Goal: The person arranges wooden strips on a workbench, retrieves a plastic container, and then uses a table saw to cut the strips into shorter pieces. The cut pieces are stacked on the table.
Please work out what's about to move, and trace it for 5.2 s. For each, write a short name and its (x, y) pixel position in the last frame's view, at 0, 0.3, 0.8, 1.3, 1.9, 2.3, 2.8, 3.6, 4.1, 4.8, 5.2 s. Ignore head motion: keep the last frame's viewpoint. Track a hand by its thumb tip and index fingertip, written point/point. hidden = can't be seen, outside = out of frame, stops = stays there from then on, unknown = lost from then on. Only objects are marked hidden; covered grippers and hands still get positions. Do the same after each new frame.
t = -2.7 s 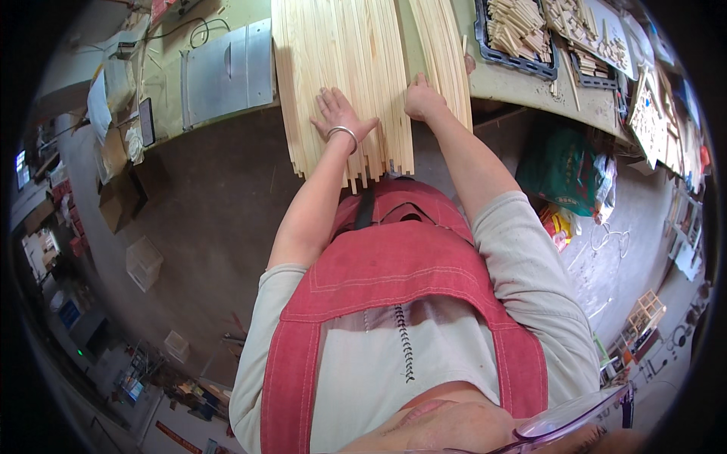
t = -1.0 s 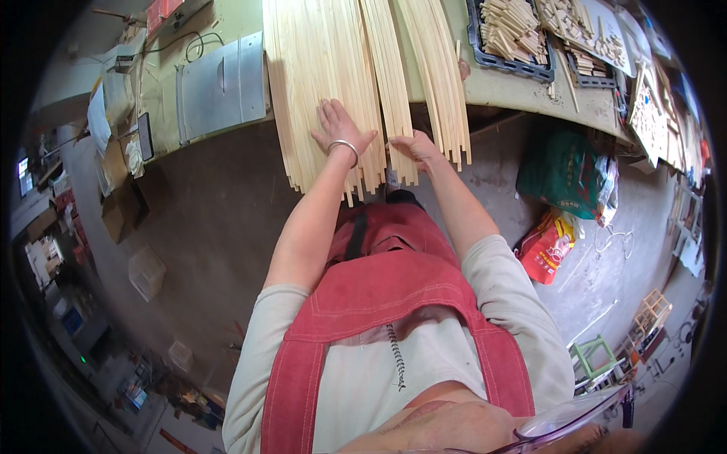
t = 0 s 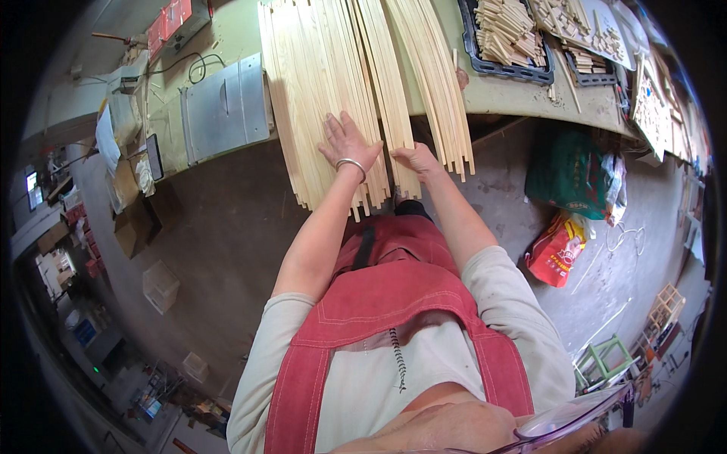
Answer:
wide batch of long wooden strips: (321, 91) (321, 91) (321, 91) (321, 91) (309, 94) (303, 95) (294, 95) (283, 94) stops
narrow bunch of long wooden strips: (389, 86) (397, 85) (423, 65) (422, 62) (397, 53) (397, 53) (397, 53) (397, 53) (397, 53) hidden hidden
right hand: (393, 150)/(392, 146) (404, 152)/(401, 149) (427, 143)/(425, 139) (438, 162)/(452, 153) (378, 134)/(390, 121) (398, 131)/(411, 118) (392, 143)/(402, 129) (429, 140)/(447, 132) (302, 126)/(314, 111) (134, 237)/(131, 238) (96, 199)/(95, 199)

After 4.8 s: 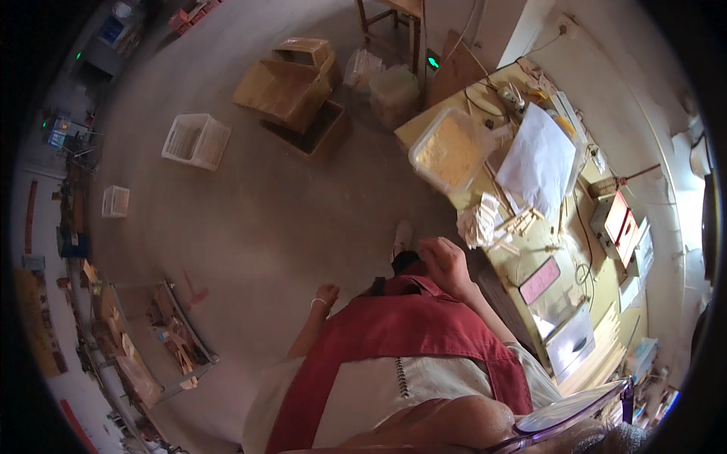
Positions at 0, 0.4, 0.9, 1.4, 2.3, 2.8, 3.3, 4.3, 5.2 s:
clear plastic container with orange clip: (360, 68) (360, 68) (360, 68) (360, 71) (359, 57) (392, 72) (395, 75) (393, 81) (393, 81)
clear plastic container with green clip: hidden hidden (366, 57) (366, 57) (366, 57) (366, 57) (366, 57) (344, 54) (385, 274)
left hand: (339, 288)/(338, 292) (305, 238)/(303, 240) (345, 92)/(347, 100) (356, 90)/(359, 96) (349, 86)/(350, 88) (386, 97)/(386, 102) (386, 96)/(386, 103) (329, 79)/(326, 82) (366, 230)/(360, 226)
right hand: (427, 251)/(423, 246) (454, 114)/(450, 108) (409, 104)/(409, 104) (380, 119)/(381, 120) (382, 116)/(383, 118) (372, 126)/(374, 128) (366, 120)/(369, 125) (339, 171)/(343, 175) (338, 341)/(337, 337)

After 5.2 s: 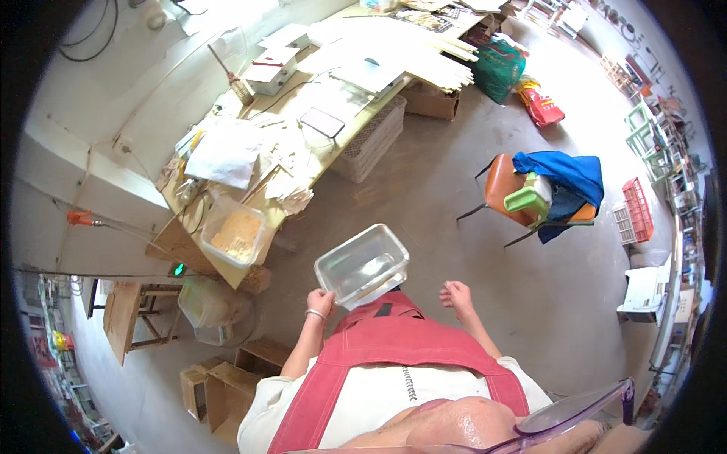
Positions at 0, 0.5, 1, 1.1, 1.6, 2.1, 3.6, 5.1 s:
wide batch of long wooden strips: (392, 51) (392, 51) (392, 51) (392, 51) (392, 51) (392, 51) (407, 84) (410, 78)
clear plastic container with green clip: (362, 267) (416, 150) (413, 99) (414, 94) (409, 84) (410, 75) (416, 58) (416, 58)
left hand: (330, 297)/(329, 304) (383, 198)/(382, 204) (383, 164)/(382, 171) (383, 160)/(382, 166) (388, 159)/(388, 165) (383, 144)/(375, 145) (414, 108)/(411, 111) (422, 97)/(401, 101)
right hand: (449, 286)/(445, 289) (458, 190)/(459, 184) (441, 133)/(440, 131) (438, 126)/(437, 125) (428, 118)/(427, 117) (428, 116)/(425, 118) (472, 111)/(470, 114) (473, 112)/(470, 116)

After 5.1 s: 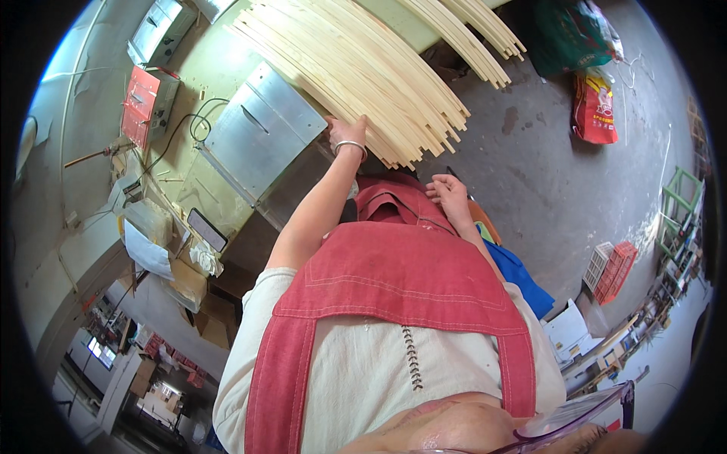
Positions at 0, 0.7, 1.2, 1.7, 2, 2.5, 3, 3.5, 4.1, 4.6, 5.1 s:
left hand: (366, 119)/(330, 119) (366, 113)/(324, 95) (369, 107)/(328, 86) (371, 102)/(326, 82) (373, 100)/(327, 79) (375, 97)/(331, 75) (377, 95)/(334, 74) (380, 92)/(338, 70) unknown

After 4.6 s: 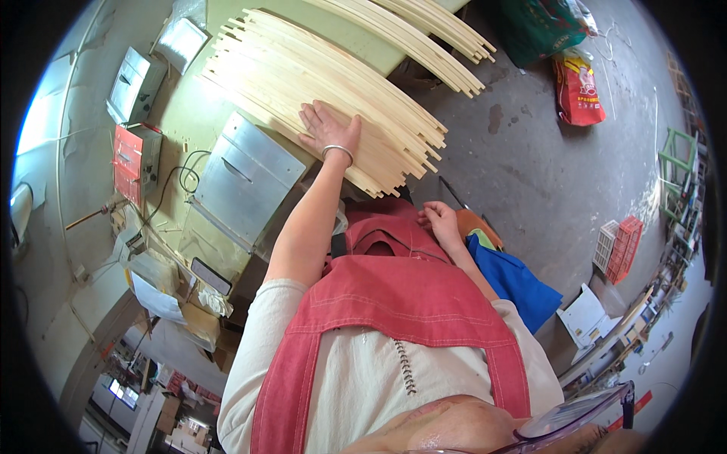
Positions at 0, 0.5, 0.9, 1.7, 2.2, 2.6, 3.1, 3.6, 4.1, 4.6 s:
right hand: (426, 207)/(422, 204) (425, 208)/(421, 205) (424, 208)/(420, 205) (425, 208)/(421, 206) (424, 207)/(420, 205) (425, 207)/(420, 205) (429, 142)/(439, 120) (386, 106)/(390, 99) (382, 117)/(378, 106) (384, 113)/(380, 102)

